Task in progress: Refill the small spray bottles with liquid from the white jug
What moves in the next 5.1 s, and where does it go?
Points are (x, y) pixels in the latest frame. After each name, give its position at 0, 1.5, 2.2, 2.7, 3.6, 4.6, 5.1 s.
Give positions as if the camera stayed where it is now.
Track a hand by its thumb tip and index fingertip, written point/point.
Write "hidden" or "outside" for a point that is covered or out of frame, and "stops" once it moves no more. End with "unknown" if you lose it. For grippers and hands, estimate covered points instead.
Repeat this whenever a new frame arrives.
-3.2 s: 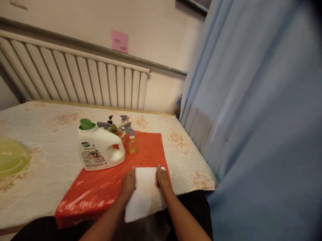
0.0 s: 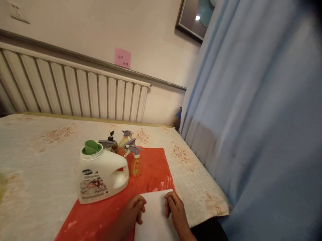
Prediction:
small yellow translucent spray bottle: (136, 167) (139, 169) (131, 192) (129, 192) (132, 193) stops
grey trigger spray head with tube: (134, 151) (144, 150) (142, 169) (143, 170) (141, 171) (145, 168) (147, 169)
folded white cloth: (155, 218) (119, 219) stops
right hand: (168, 195)/(165, 201) (142, 162)/(142, 161) (137, 186)/(138, 175) (138, 176)/(139, 170) (138, 176)/(138, 170) (137, 179)/(143, 164) (137, 181)/(143, 167)

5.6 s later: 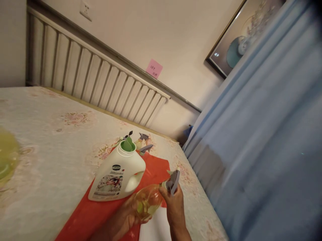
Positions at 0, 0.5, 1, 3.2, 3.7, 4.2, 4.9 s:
small yellow translucent spray bottle: (148, 202) (148, 200) (149, 204) hidden (145, 206) (144, 206) (145, 209)
grey trigger spray head with tube: (173, 181) (173, 180) (172, 180) (175, 167) (181, 165) (185, 160) (148, 185)
left hand: (141, 200)/(150, 191) (143, 201)/(150, 189) (143, 207)/(150, 194) unknown
right hand: (159, 186)/(165, 180) (160, 185)/(164, 182) (160, 185)/(163, 180) (175, 169)/(176, 163) (179, 171)/(181, 166) (182, 166)/(184, 167) (155, 188)/(152, 185)

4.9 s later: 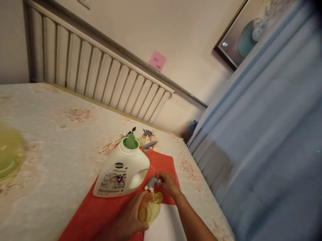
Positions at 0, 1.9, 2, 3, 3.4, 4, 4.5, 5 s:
small yellow translucent spray bottle: (150, 207) (147, 202) stops
left hand: (143, 227)/(150, 193) (144, 218)/(144, 186) (143, 218)/(144, 187) (141, 213)/(144, 191) stops
right hand: (160, 184)/(156, 182) (150, 205)/(152, 191) (150, 207)/(151, 192) (151, 212)/(150, 196) (150, 211)/(150, 196) stops

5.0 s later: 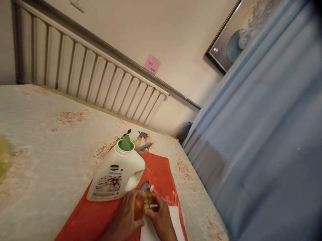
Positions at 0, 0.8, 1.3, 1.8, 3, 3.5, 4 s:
white jug with green spout: (117, 174) (117, 174) (117, 174) (117, 174) (117, 174) (117, 175) (100, 171)
left hand: (136, 217)/(140, 192) (136, 216)/(140, 192) (136, 216)/(140, 192) (136, 218)/(140, 192) (136, 220)/(140, 193) (136, 224)/(141, 195) (138, 225)/(142, 196)
right hand: (145, 211)/(146, 197) (144, 211)/(145, 197) (143, 211)/(145, 197) (144, 210)/(145, 197) (149, 179)/(151, 170) (131, 175)/(133, 169) (113, 171)/(119, 166)

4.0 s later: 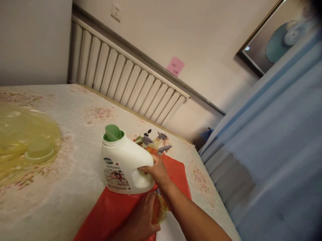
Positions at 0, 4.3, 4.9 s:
small yellow translucent spray bottle: (159, 210) (154, 202) (154, 201)
white jug with green spout: (126, 165) (205, 231) (205, 231)
left hand: (154, 226)/(159, 198) (151, 216)/(156, 190) (153, 213)/(156, 192)
right hand: (138, 168)/(142, 163) (214, 230)/(217, 223) (215, 230)/(218, 224)

